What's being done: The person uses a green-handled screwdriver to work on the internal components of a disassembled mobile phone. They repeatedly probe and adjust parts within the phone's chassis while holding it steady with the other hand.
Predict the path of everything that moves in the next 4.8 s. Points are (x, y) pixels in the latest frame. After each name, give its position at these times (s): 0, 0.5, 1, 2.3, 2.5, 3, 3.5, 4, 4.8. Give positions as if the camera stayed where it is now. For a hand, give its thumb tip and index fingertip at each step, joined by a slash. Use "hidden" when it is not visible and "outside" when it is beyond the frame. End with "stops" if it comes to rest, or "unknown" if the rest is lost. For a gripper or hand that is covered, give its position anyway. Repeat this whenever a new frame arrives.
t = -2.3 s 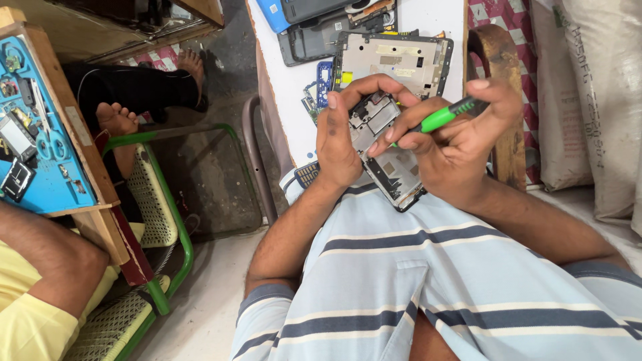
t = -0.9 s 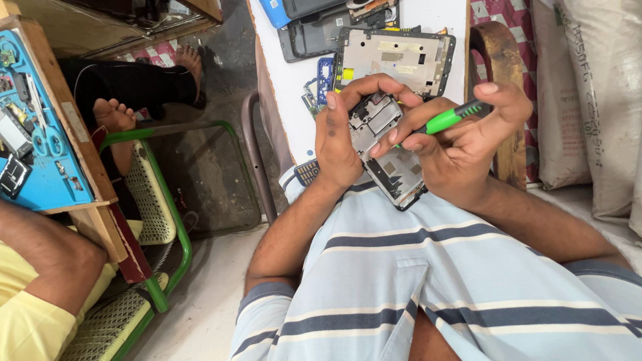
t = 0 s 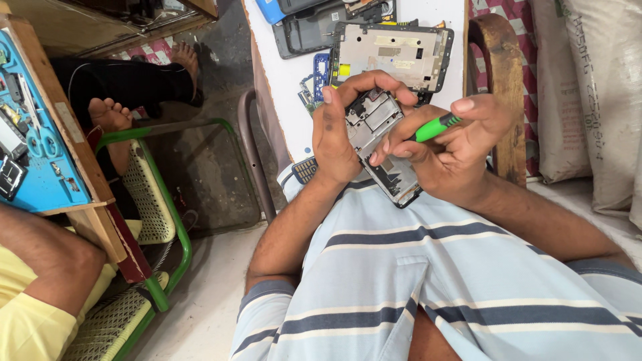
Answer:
green-handled screwdriver: (423, 134) (423, 137) (425, 136) (446, 128) (445, 122) (414, 130) (418, 125) (433, 128) (425, 130)
disassembled silver phone chassis: (382, 147) (382, 147) (385, 147) (420, 125) (404, 130) (372, 144) (376, 142) (377, 141) (381, 140)
left hand: (320, 90)/(392, 90) (317, 90)/(394, 91) (322, 89)/(397, 94) (398, 65)/(439, 70) (372, 72)/(420, 86) (315, 87)/(387, 87) (315, 85)/(385, 87) (313, 86)/(386, 89) (316, 85)/(390, 89)
right hand: (398, 146)/(445, 108) (398, 148)/(441, 114) (401, 145)/(442, 114) (438, 115)/(438, 120) (433, 127)/(427, 128) (390, 139)/(438, 103) (395, 140)/(436, 104) (404, 138)/(458, 102) (399, 143)/(447, 112)

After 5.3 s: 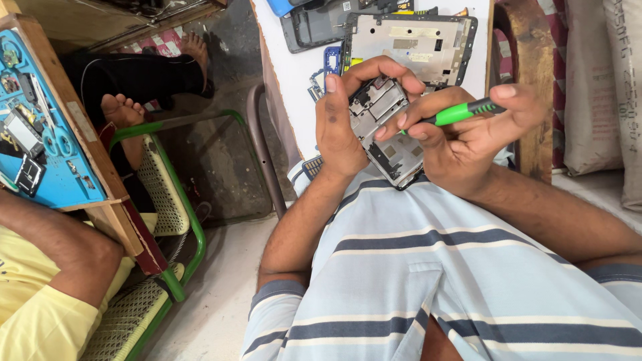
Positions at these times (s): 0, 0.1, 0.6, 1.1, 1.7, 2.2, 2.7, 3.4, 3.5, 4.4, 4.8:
green-handled screwdriver: (441, 118) (440, 122) (441, 118) (440, 122) (440, 116) (440, 116) (436, 119) (429, 119) (426, 124) (427, 132) (434, 127)
disassembled silver phone chassis: (388, 132) (388, 134) (387, 132) (387, 133) (388, 133) (387, 133) (385, 134) (383, 132) (384, 135) (394, 148) (396, 148)
left hand: (320, 80)/(398, 78) (321, 79)/(398, 79) (321, 79)/(396, 77) (319, 75)/(397, 76) (324, 72)/(397, 74) (322, 75)/(396, 74) (319, 76)/(395, 75) (321, 77)/(392, 75) (326, 75)/(396, 76) (342, 84)/(404, 91) (342, 87)/(403, 90)
right hand: (414, 133)/(468, 95) (412, 133)/(461, 101) (411, 125)/(467, 90) (415, 129)/(464, 93) (420, 128)/(468, 87) (414, 122)/(466, 89) (414, 124)/(470, 90) (405, 128)/(453, 99) (403, 130)/(445, 104) (407, 133)/(445, 110) (411, 129)/(452, 103)

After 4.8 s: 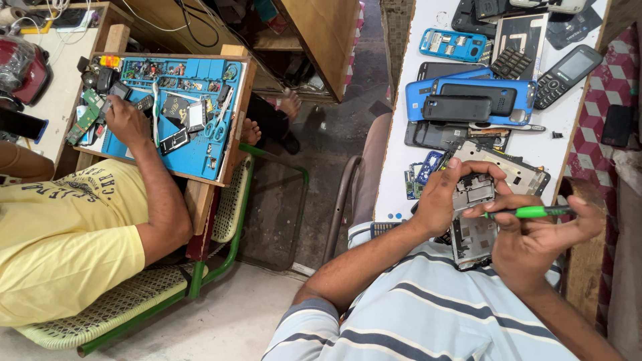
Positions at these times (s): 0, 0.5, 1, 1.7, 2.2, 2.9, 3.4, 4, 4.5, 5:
green-handled screwdriver: (521, 213) (515, 213) (509, 216) (510, 209) (521, 209) (537, 211) (537, 207) (528, 207) stops
disassembled silver phone chassis: (473, 220) (471, 220) (470, 221) (469, 204) (477, 205) (483, 207) (482, 205) stops
left hand: (449, 157)/(493, 178) (452, 157)/(494, 180) (466, 167)/(493, 181) (438, 158)/(492, 159) (452, 158)/(501, 164) (469, 163)/(504, 166) (462, 161)/(501, 165) (456, 159)/(498, 164) stops
right hand: (499, 208)/(543, 199) (492, 209)/(538, 200) (487, 216)/(531, 200) (487, 213)/(539, 196) (495, 210)/(544, 200) (513, 213)/(576, 203) (510, 209)/(563, 195) (502, 208)/(557, 192) stops

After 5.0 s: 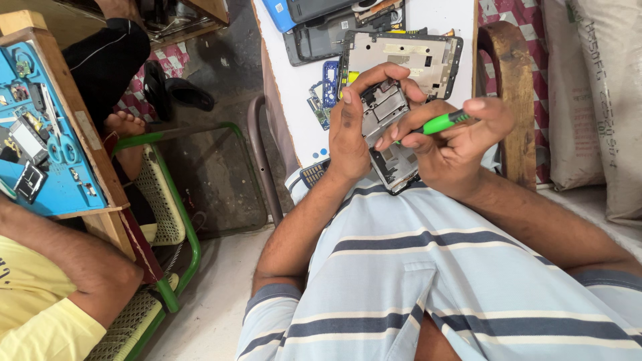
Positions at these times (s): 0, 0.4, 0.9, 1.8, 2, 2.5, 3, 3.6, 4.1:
left hand: (341, 95)/(400, 75) (339, 93)/(400, 77) (337, 95)/(399, 77) (335, 94)/(400, 73) (337, 96)/(401, 78) (335, 90)/(400, 77) (335, 92)/(401, 77) (330, 97)/(398, 78) (329, 100)/(396, 73)
right hand: (410, 136)/(456, 101) (403, 133)/(456, 100) (405, 135)/(455, 103) (402, 144)/(443, 119) (412, 140)/(457, 108) (402, 146)/(445, 114) (398, 144)/(444, 120) (405, 141)/(455, 107) (407, 137)/(458, 97)

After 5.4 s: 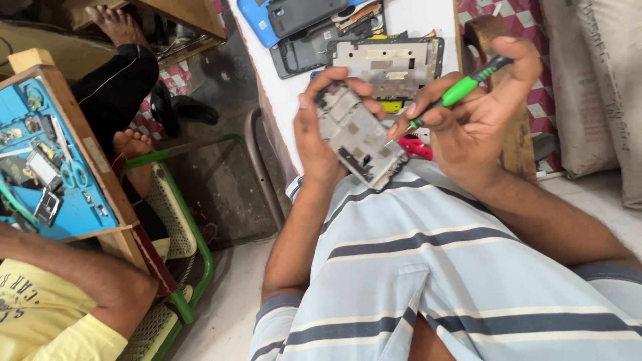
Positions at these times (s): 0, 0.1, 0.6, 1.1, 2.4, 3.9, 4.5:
green-handled screwdriver: (448, 99) (470, 93) (522, 117) (544, 93) (401, 138) (407, 139) (413, 144)
disassembled silver phone chassis: (358, 135) (342, 133) (389, 141) (368, 147) (352, 149) (364, 150) (364, 149)
left hand: (299, 97)/(344, 71) (295, 97)/(321, 73) (422, 141)/(425, 129) (409, 155)/(400, 135) (291, 116)/(360, 100) (330, 108)/(367, 109) (330, 103)/(378, 103)
right hand: (429, 116)/(490, 55) (447, 112)/(518, 53) (481, 138)/(601, 89) (526, 108)/(631, 31) (378, 156)/(433, 110) (388, 148)/(435, 124) (406, 153)/(384, 152)

